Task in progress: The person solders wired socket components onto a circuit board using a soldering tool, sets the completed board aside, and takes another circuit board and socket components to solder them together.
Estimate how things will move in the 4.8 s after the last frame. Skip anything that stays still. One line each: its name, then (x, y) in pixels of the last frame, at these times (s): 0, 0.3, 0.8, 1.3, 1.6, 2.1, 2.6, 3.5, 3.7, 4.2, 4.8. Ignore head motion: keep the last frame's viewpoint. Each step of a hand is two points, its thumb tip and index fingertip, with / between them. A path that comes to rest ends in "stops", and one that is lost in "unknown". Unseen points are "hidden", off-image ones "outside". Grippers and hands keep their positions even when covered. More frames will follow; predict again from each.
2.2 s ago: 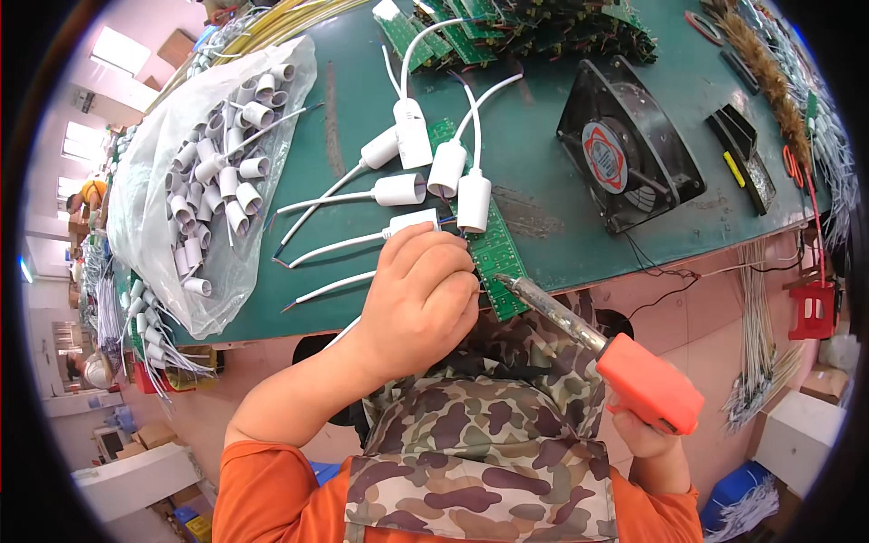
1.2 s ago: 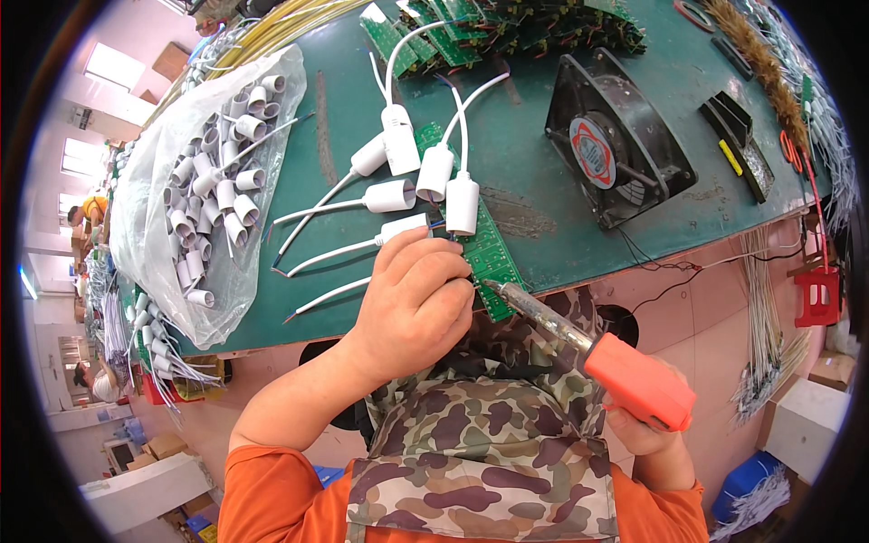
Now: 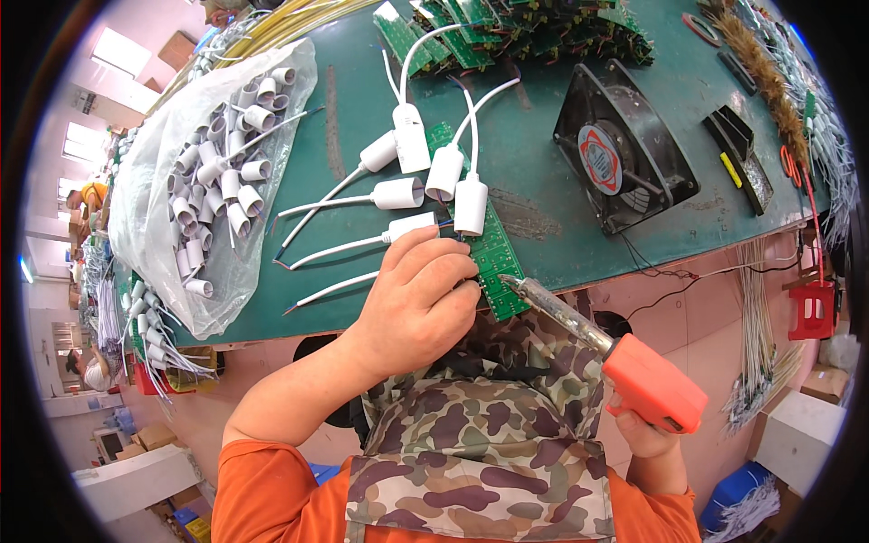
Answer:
orange soldering gun: (627, 367) (653, 355) (694, 346) (700, 338) (691, 334) (686, 344) (656, 369) (608, 372) (608, 372) (618, 374) (624, 374)
white wired socket: hidden (445, 294) (463, 268) (484, 239) stops
white wired socket: hidden hidden hidden hidden hidden (244, 164) (428, 261) (452, 291) stops
left hand: (465, 299)/(471, 292) (424, 316)/(437, 283) (474, 284)/(499, 266) (420, 233)/(438, 217) (250, 217)/(264, 201) (275, 181)/(257, 152) (421, 286)/(433, 277) (465, 304)/(475, 299) stops
right hand: (606, 419)/(624, 367) (624, 407)/(628, 387) (657, 414)/(672, 365) (678, 389)/(692, 346) (672, 388)/(680, 348) (667, 399)/(679, 355) (625, 417)/(628, 407) (592, 424)/(615, 375) (591, 424)/(616, 373) (599, 425)/(621, 374) (603, 427)/(623, 376)

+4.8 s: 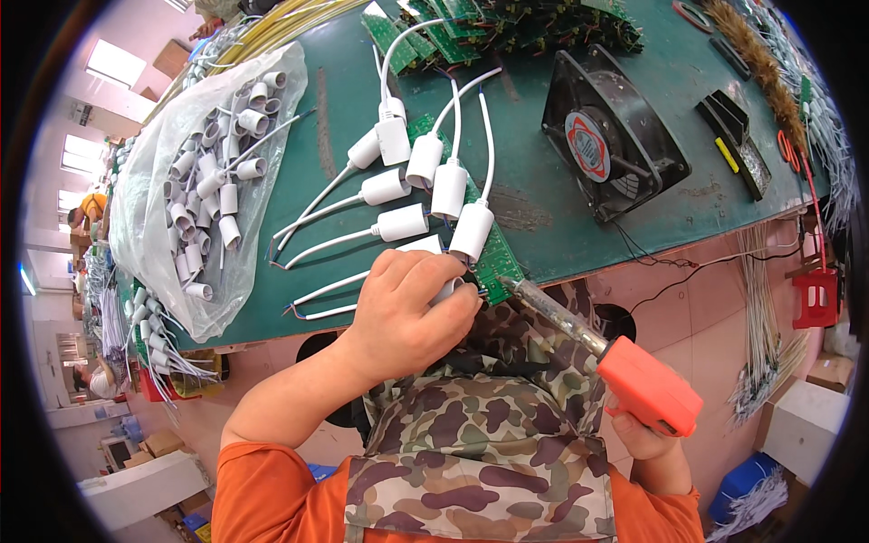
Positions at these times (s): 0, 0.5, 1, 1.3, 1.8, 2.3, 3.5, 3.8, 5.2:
orange soldering gun: (623, 367) (618, 366) (613, 367) (610, 367) (611, 366) (621, 364) (608, 371) (606, 372) (637, 366)
right hand: (602, 421)/(622, 369) (598, 421)/(624, 365) (594, 419)/(619, 365) (593, 421)/(617, 366) (595, 417)/(620, 365) (600, 418)/(625, 363) (601, 412)/(610, 397) (605, 409)/(612, 395) (612, 418)/(634, 369)

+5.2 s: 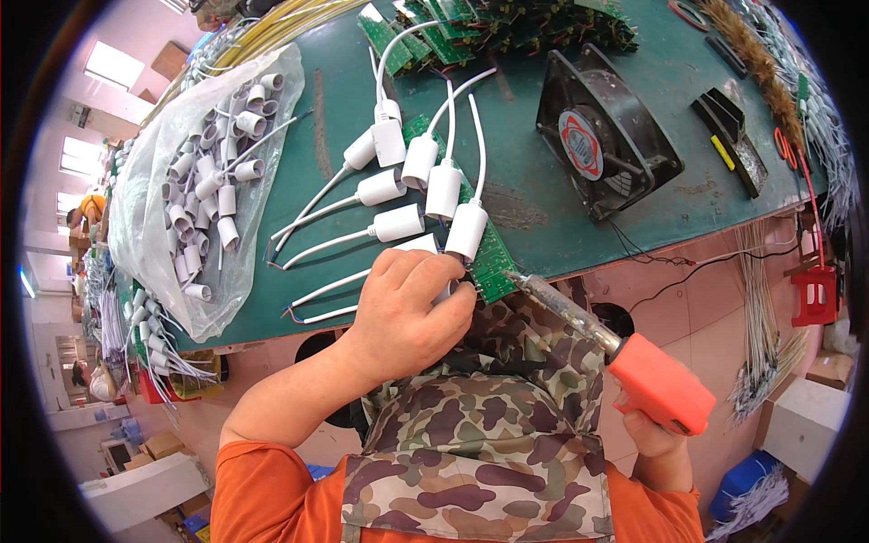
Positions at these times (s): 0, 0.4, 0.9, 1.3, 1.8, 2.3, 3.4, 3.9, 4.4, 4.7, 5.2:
orange soldering gun: (634, 364) (639, 361) (637, 360) (634, 365) (677, 358) (745, 353) (770, 246) (762, 306) (685, 318) (702, 319) (705, 300)
green circuit board with sockets: (481, 244) (481, 244) (481, 244) (481, 244) (476, 239) (426, 168) hidden hidden hidden hidden hidden
long green circuit board: hidden hidden hidden hidden hidden hidden hidden (377, 22) (386, 39) (418, 113) (432, 186)
left hand: (457, 304)/(470, 293) (456, 305)/(470, 292) (455, 301)/(466, 291) (453, 302)/(466, 291) (405, 216)/(463, 178) (295, 200)/(304, 110) (139, 308)/(119, 295) (88, 272)/(85, 267) (372, 71)/(405, 38) (416, 143)/(445, 112) (272, 173)/(273, 159)
right hand: (609, 417)/(631, 367) (614, 419)/(637, 365) (616, 414)/(627, 370) (613, 416)/(628, 370) (644, 429)/(654, 376) (710, 400)/(730, 356) (736, 314)/(750, 266) (717, 386)/(737, 322) (662, 382)/(666, 330) (678, 368)/(692, 324) (684, 365)/(693, 313)

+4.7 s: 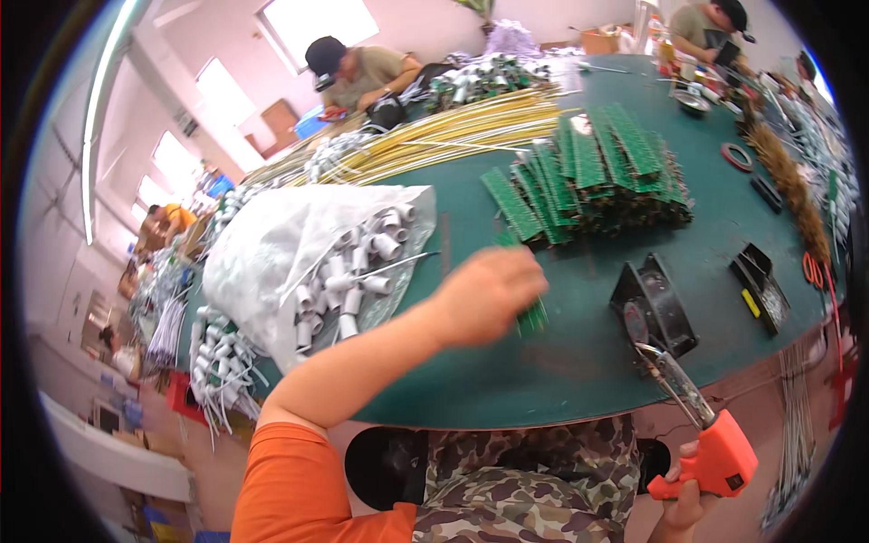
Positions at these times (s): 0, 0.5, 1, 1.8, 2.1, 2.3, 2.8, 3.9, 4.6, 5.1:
orange soldering gun: (714, 438) (713, 424) (697, 413) (706, 430) (707, 432) (704, 433) (706, 443) (660, 427) (639, 418) (636, 411)
long green circuit board: (523, 288) (526, 374) stops
white wired socket: hidden hidden hidden (385, 367) (385, 367) (394, 374) (516, 287) (472, 337) (480, 340) (482, 334)
left hand: (514, 304)/(538, 284) (391, 296)/(393, 284) (361, 221)/(356, 221) (377, 265)/(370, 234) (372, 359)/(401, 348) (381, 377)/(409, 370) (517, 305)/(511, 284) (477, 342)/(488, 324) (492, 340)/(488, 331) (490, 329)/(487, 324)
right hand: (690, 478)/(706, 444) (691, 474)/(704, 435) (671, 465)/(692, 414) (680, 482)/(692, 436) (683, 483)/(693, 438) (676, 490)/(687, 443) (671, 500)/(686, 448) (637, 480)/(639, 439) (622, 472)/(635, 431) (616, 467)/(633, 419)

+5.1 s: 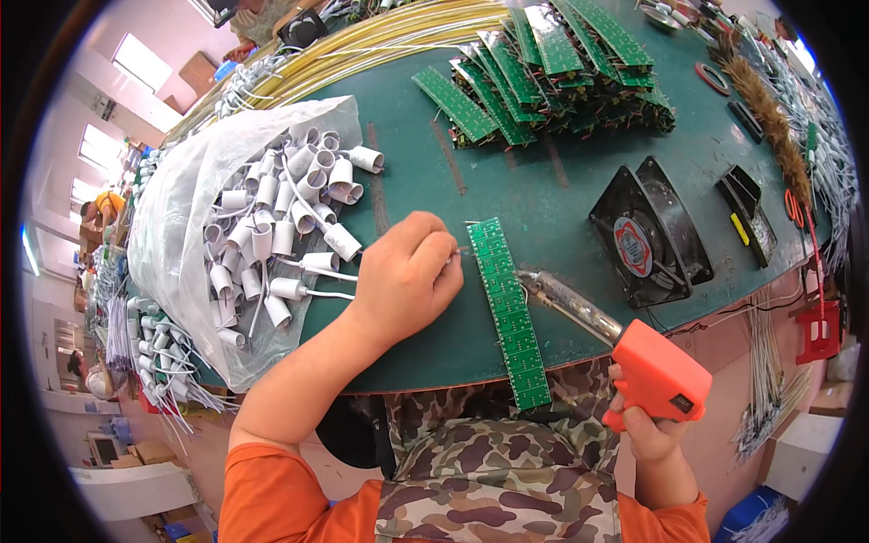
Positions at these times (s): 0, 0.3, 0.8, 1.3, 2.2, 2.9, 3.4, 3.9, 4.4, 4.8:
orange soldering gun: (638, 353) (617, 325) (623, 332) (589, 320) (577, 317) (587, 314) (577, 313) (601, 315) (597, 316) (590, 316)
white wired socket: (440, 263) (448, 240) (446, 260) hidden hidden hidden hidden hidden (448, 260) (448, 259)
left hand: (450, 256)/(446, 251) (453, 236)/(452, 230) (452, 270)/(454, 262) stops
right hand: (621, 421)/(635, 362) (596, 392)/(604, 360) (609, 396)/(613, 351) (576, 385)/(592, 326) (573, 383)/(585, 325) (580, 382)/(593, 321) (573, 378)/(585, 319) (587, 386)/(600, 330) stops

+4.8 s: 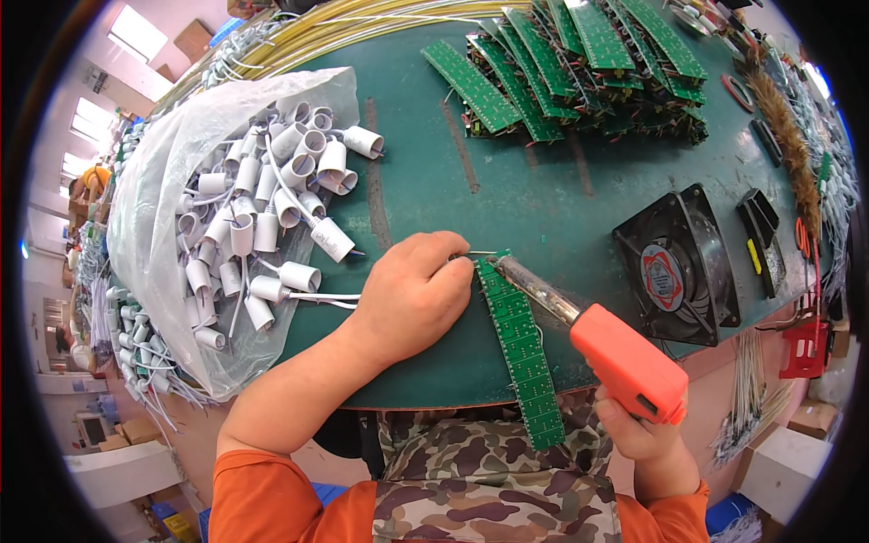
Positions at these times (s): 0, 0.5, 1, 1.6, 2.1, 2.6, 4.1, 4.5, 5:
orange soldering gun: (603, 339) (594, 337) (591, 338) (608, 339) (638, 359) (666, 369) (653, 375) (642, 369) (631, 362)
white wired socket: (452, 263) (455, 264) (456, 264) (454, 262) (450, 265) (462, 211) (468, 224) stops
white wired socket: (331, 239) (331, 239) (331, 239) (331, 239) (331, 239) (331, 239) (456, 292) (469, 280) (467, 281)
left hand: (460, 275)/(461, 267) (464, 277)/(466, 267) (462, 277)/(465, 267) (463, 277)/(466, 266) (432, 289)/(454, 247) (450, 235)/(480, 223) (452, 295)/(469, 275) (464, 272)/(471, 270) (468, 272)/(475, 267)
right hand: (587, 413)/(609, 350) (583, 405)/(603, 345) (583, 406)/(602, 346) (592, 416)/(614, 352) (615, 429)/(633, 386) (638, 436)/(655, 394) (628, 440)/(643, 399) (613, 433)/(630, 411) (607, 426)/(622, 404)

